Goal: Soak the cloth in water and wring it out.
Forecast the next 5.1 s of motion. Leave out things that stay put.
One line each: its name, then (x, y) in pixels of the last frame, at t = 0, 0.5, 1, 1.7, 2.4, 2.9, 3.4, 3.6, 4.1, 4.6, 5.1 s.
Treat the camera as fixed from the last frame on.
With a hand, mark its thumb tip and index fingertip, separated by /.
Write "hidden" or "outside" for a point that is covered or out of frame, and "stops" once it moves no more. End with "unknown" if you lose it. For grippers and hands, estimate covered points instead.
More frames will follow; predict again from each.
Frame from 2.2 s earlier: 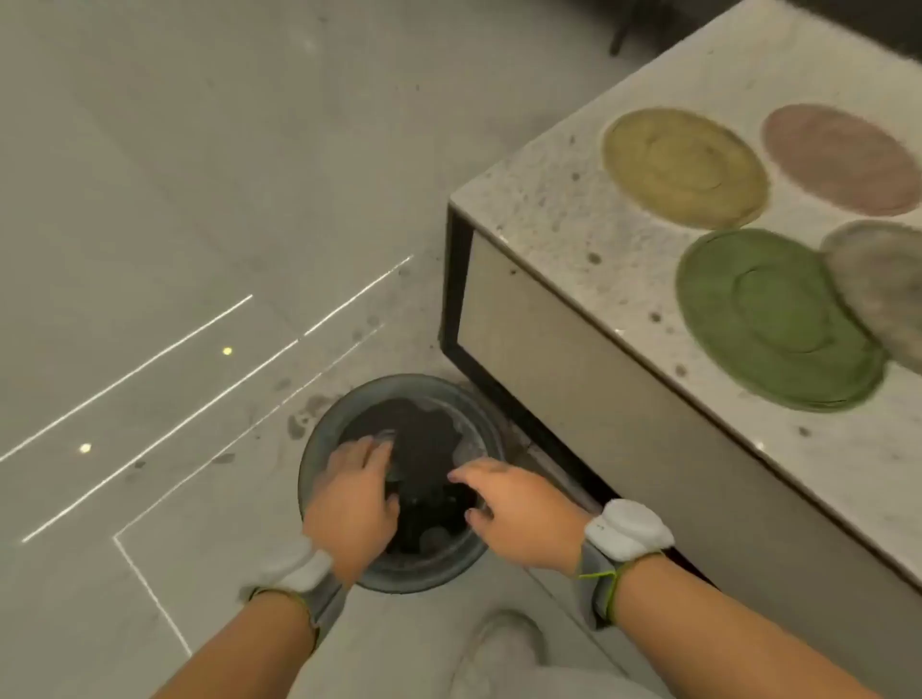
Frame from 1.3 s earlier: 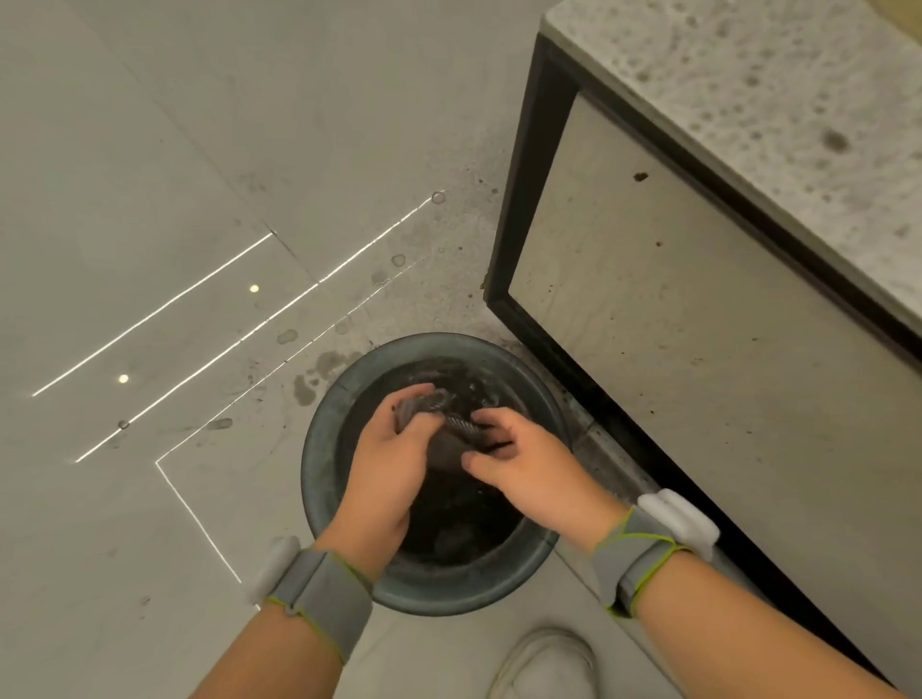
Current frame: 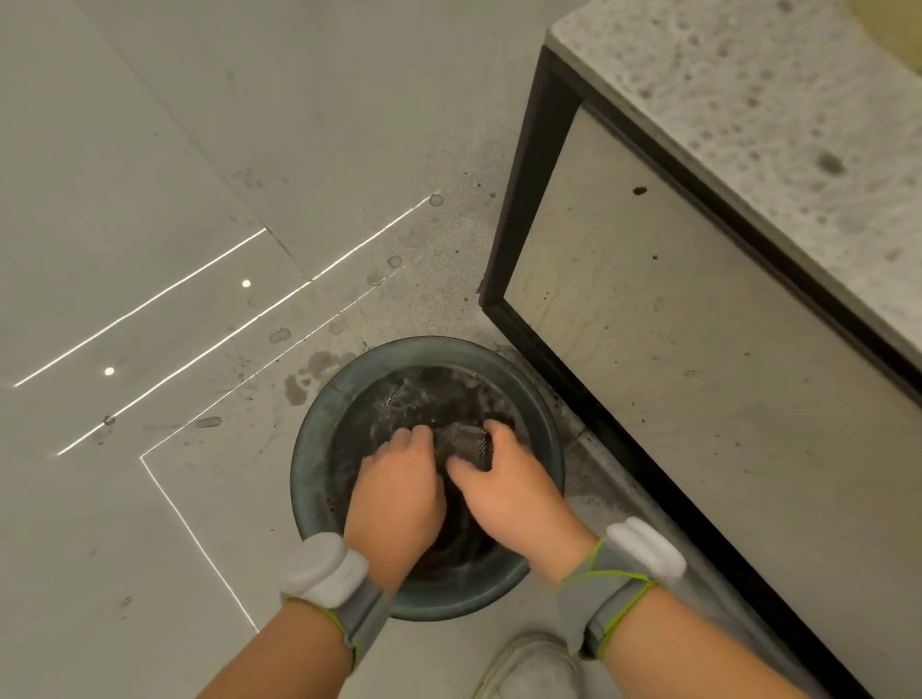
small grey-brown cloth: (458, 445) (465, 454) (469, 454) (472, 456) (451, 468) (466, 452) (474, 451) (474, 465) (459, 466) (450, 467) (439, 420)
left hand: (436, 461)/(435, 448) (441, 450)/(447, 466) (430, 441)/(453, 490) (437, 433)/(447, 488) (437, 423)/(450, 470) (450, 502)/(472, 445) (432, 418)/(465, 470) (445, 434)/(470, 483) (451, 442)/(449, 472) (446, 438)/(436, 472) (409, 388)/(448, 441)
right hand: (451, 453)/(482, 413) (466, 450)/(461, 408) (477, 454)/(473, 419) (490, 433)/(498, 432) (482, 435)/(496, 424) (458, 402)/(462, 401) (482, 451)/(490, 407) (486, 430)/(500, 419) (478, 421)/(492, 416) (465, 415)/(475, 412) (443, 412)/(421, 370)

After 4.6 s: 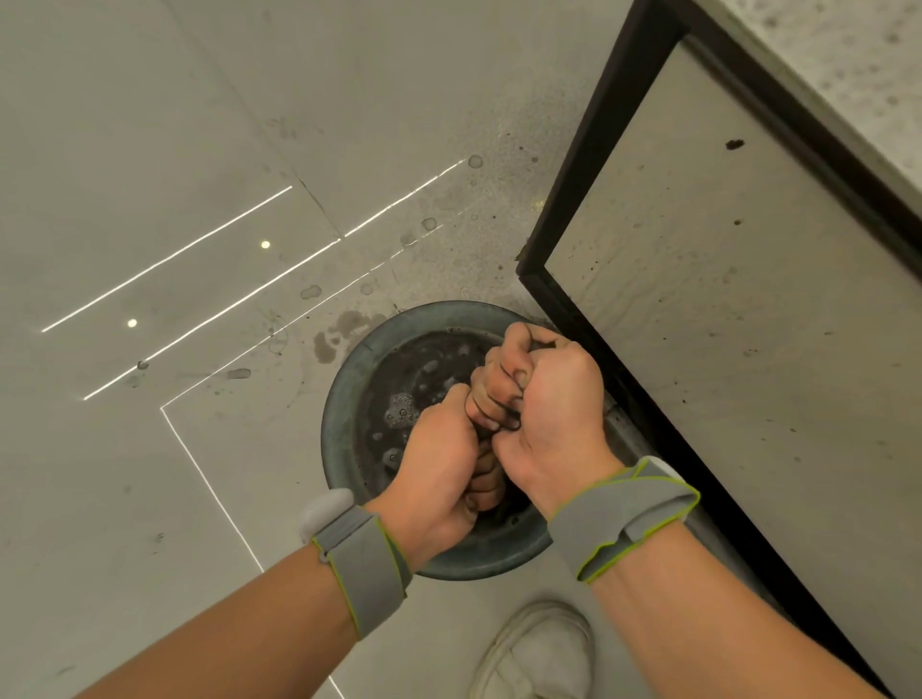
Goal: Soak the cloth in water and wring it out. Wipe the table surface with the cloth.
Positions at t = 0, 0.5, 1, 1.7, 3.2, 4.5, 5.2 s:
small grey-brown cloth: (487, 432) (481, 384) hidden hidden hidden hidden hidden
left hand: (480, 404)/(471, 437) (449, 350)/(485, 406) outside unknown
right hand: (505, 381)/(521, 377) (488, 375)/(471, 329) unknown

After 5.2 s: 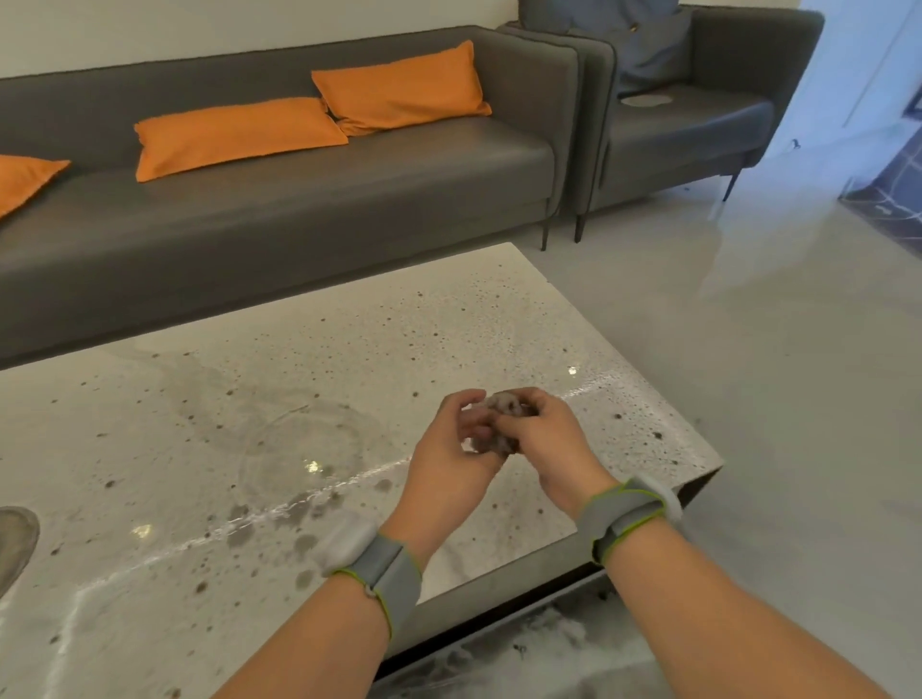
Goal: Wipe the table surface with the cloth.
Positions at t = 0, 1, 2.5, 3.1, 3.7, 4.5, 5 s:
small grey-brown cloth: (500, 418) (664, 464) (622, 414) (609, 399) (623, 369) (583, 358) (573, 341)
left hand: (495, 454)/(490, 400) (519, 502)/(515, 462) (463, 462)/(457, 419) (465, 461)/(458, 419) (460, 416)/(450, 379) (455, 413)/(441, 375) (454, 414)/(439, 375)
right hand: (492, 422)/(493, 404) (660, 474)/(650, 451) (632, 424)/(621, 405) (616, 404)/(601, 391) (626, 376)/(615, 364) (590, 363)/(582, 349) (579, 344)/(576, 331)

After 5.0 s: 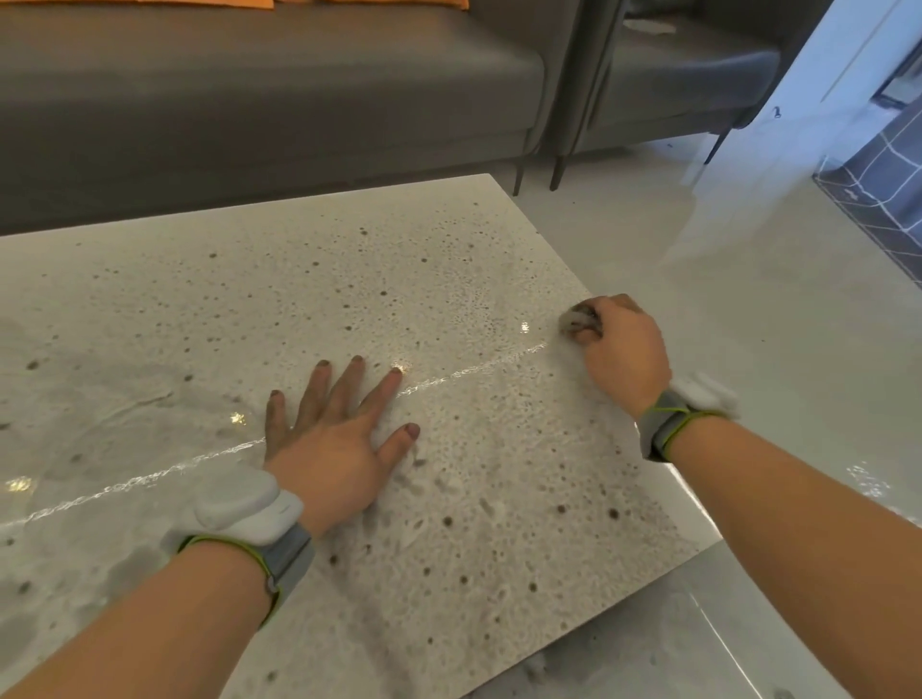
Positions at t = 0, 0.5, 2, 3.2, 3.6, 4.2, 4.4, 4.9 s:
small grey-brown cloth: (579, 321) (561, 306) (542, 254) (486, 233) (506, 216) (464, 208) (512, 177) (493, 174)
left hand: (409, 423)/(390, 360) (384, 384)/(371, 338) (367, 335)/(347, 289) (378, 317)/(358, 271) (378, 295)/(336, 250) (373, 276)/(332, 234) stops
right hand: (588, 327)/(583, 308) (569, 313)/(563, 295) (541, 260)/(543, 250) (488, 236)/(481, 230) (516, 216)/(509, 211) (470, 211)/(464, 206) (519, 179)/(522, 194) (498, 173)/(502, 188)

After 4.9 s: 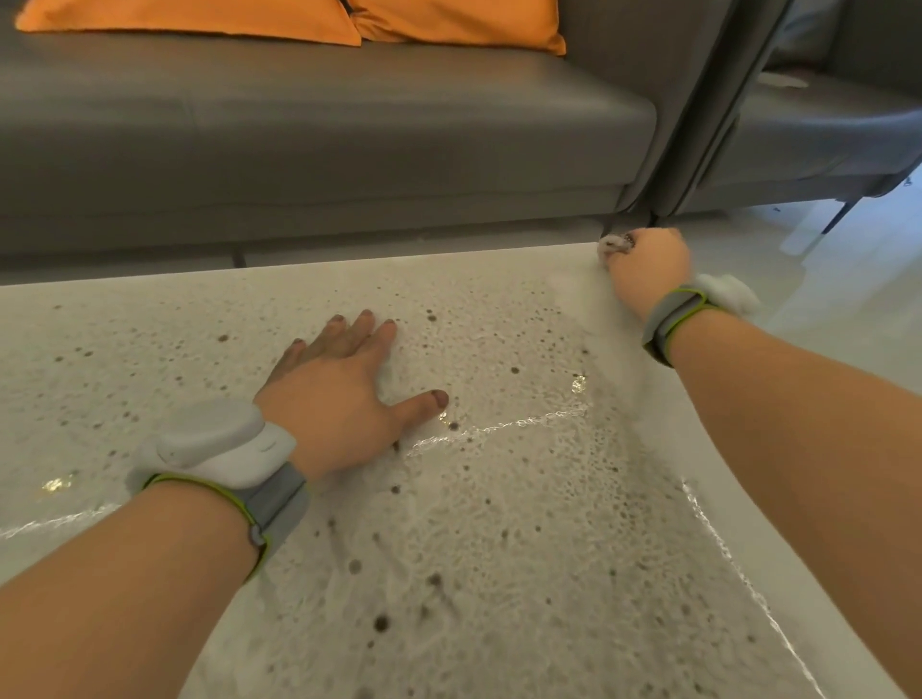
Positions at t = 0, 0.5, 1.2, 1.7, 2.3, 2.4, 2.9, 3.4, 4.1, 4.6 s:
small grey-brown cloth: (615, 246) (580, 231) (774, 440) outside outside outside outside outside outside outside
left hand: (444, 391)/(394, 311) (448, 384)/(397, 304) (446, 588)/(409, 447) outside outside outside outside outside outside outside
right hand: (622, 246)/(624, 267) (590, 229)/(594, 241) (793, 455)/(761, 419) outside outside outside outside outside outside outside

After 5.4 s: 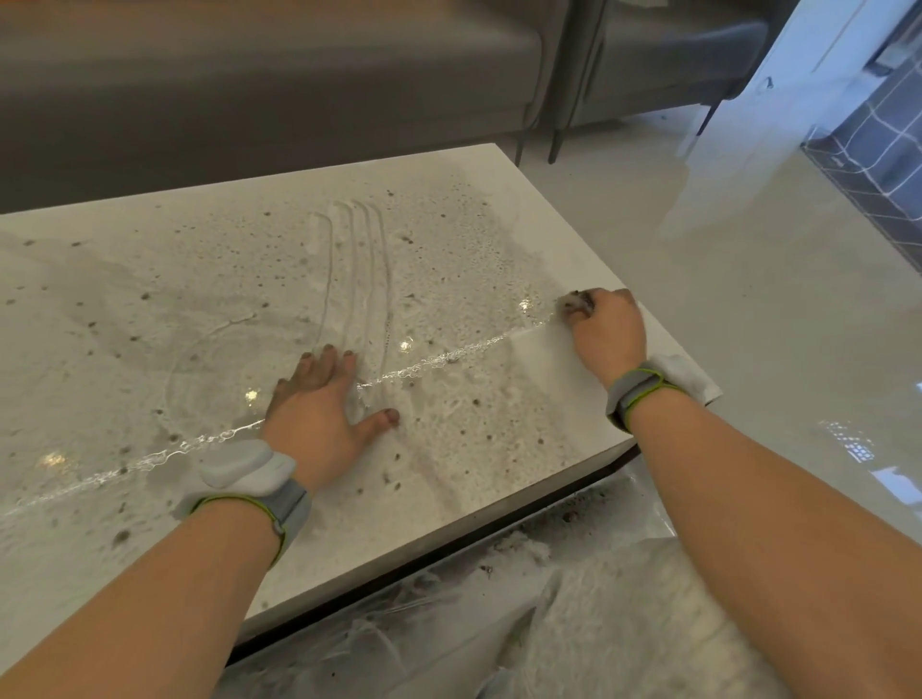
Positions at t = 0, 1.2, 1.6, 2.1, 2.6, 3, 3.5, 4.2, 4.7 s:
small grey-brown cloth: (575, 306) (589, 284) (534, 302) (560, 298) (578, 299) (598, 276) (573, 266) (488, 267) (477, 249)
left hand: (394, 406)/(350, 347) (394, 407)/(349, 345) (385, 383)/(357, 328) (389, 367)/(356, 311) (389, 368)/(356, 315) (389, 367)/(356, 313) (388, 365)/(358, 313) (381, 328)/(348, 279) (383, 328)/(350, 277)
right hand: (580, 308)/(581, 303) (607, 268)/(607, 258) (553, 298)/(539, 287) (579, 295)/(564, 287) (598, 295)/(587, 286) (615, 264)/(613, 255) (589, 254)/(591, 247) (506, 261)/(494, 251) (490, 246)/(482, 233)

